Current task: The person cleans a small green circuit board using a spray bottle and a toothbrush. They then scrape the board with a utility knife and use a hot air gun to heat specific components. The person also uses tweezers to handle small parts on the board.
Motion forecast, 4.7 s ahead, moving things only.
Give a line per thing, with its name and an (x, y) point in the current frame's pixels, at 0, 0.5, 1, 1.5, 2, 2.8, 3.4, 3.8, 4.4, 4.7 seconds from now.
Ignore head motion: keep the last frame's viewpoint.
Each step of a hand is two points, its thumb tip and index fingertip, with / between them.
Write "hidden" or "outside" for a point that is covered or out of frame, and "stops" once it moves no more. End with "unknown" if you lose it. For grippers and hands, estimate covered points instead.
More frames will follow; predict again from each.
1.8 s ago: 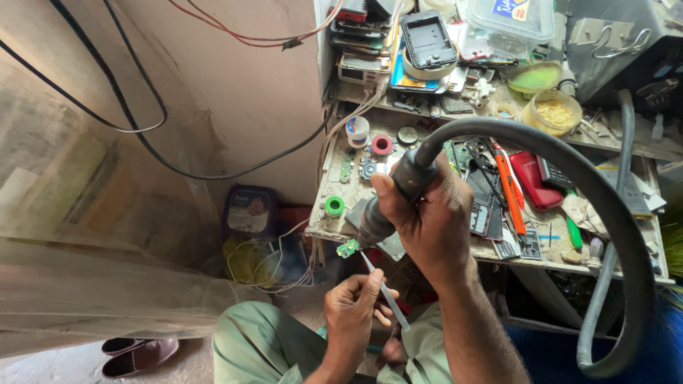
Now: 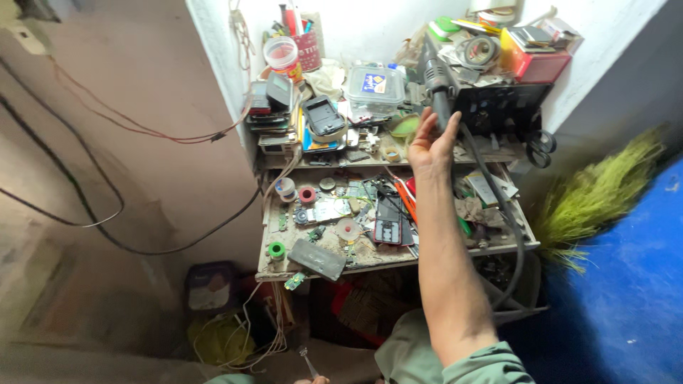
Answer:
metal tweezers: hidden hidden (296, 363) (259, 297) (263, 274) (273, 300) (260, 280) (259, 256) outside (266, 356)
grey rectangular block: (317, 258) (317, 258) (317, 258) (317, 258) (317, 258) (310, 260) (354, 231) (399, 227) (428, 213) (425, 218)
small bright green circuit board: (295, 281) (295, 281) (295, 281) (295, 281) (295, 281) (288, 282) (289, 262) (300, 310) hidden hidden
right hand: (457, 108)/(434, 107) (512, 119)/(537, 102) (496, 136)/(500, 121) (493, 186)/(495, 172) (472, 299)/(470, 285) (339, 286)/(340, 265) (361, 254)/(374, 237) (398, 245)/(413, 235) (431, 239)/(444, 233) (422, 240)/(436, 232)

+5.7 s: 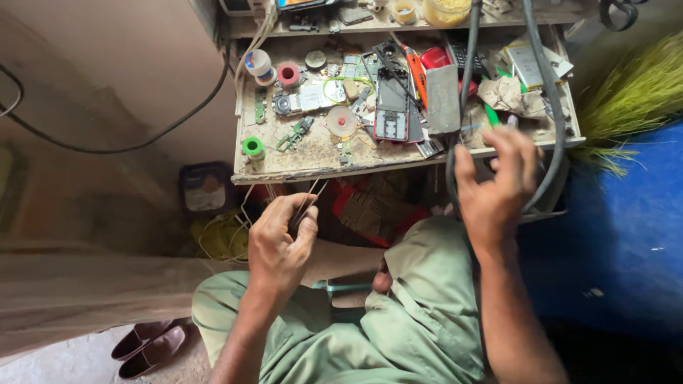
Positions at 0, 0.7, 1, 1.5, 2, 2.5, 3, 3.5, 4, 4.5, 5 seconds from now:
metal tweezers: (305, 206) (340, 146) (323, 145) (308, 187) (285, 178) (281, 167) (278, 157) (287, 162) stops
small olive-green circuit board: (345, 153) (344, 141) (344, 137) (343, 176) (325, 156) (309, 138) stops
left hand: (313, 209)/(310, 196) (355, 157)/(330, 157) (338, 153)/(327, 156) (329, 191)/(321, 195) (306, 168)/(295, 172) (280, 145)/(281, 152) (291, 149)/(288, 149) (308, 147)/(299, 150) (302, 149)/(291, 150) stops
right hand: (461, 153)/(483, 138) (461, 256)/(467, 250) (448, 251)/(452, 245) (408, 239)/(409, 229) (383, 359)/(376, 340) outside (521, 357)/(514, 344) (589, 341)/(587, 333) (571, 336)/(569, 329) (558, 338)/(557, 332) (549, 337)/(549, 330)

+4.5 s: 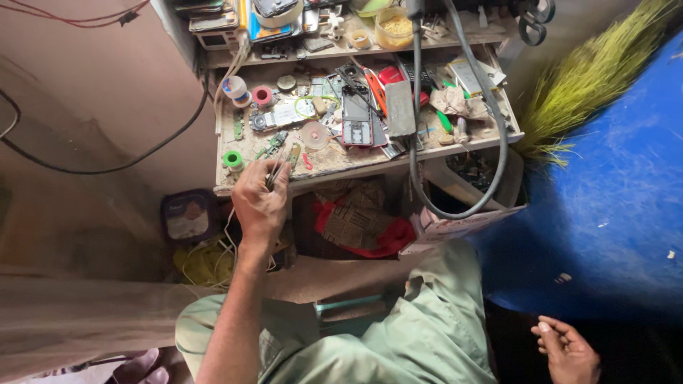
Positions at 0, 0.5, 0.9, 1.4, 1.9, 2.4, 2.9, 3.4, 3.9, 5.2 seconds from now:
right hand: (542, 325)/(541, 321) (534, 324)/(533, 318) (528, 323)/(527, 316) (523, 325)/(524, 317) (521, 326)/(522, 319) (518, 323)/(519, 316) (497, 306)/(498, 298) (498, 311)/(498, 303) (499, 317)/(500, 308) (493, 318)/(494, 311)

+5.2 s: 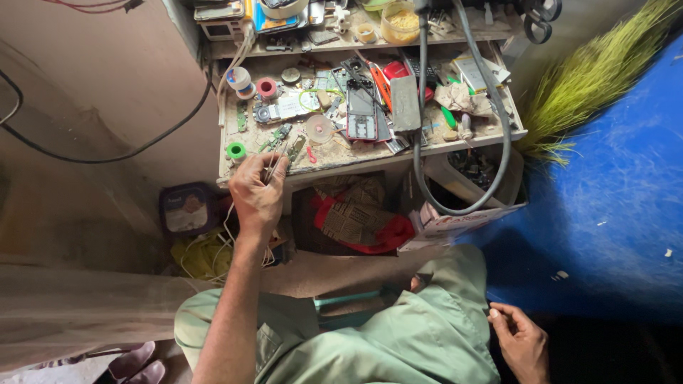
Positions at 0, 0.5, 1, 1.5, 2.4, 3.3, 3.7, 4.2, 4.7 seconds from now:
right hand: (493, 312)/(494, 305) (491, 313)/(492, 305) (489, 311)/(489, 303) (488, 311)/(489, 303) (485, 312)/(486, 304) (497, 320)/(497, 314) (505, 315)/(506, 310) (398, 225)/(401, 212) (380, 212)/(379, 202)

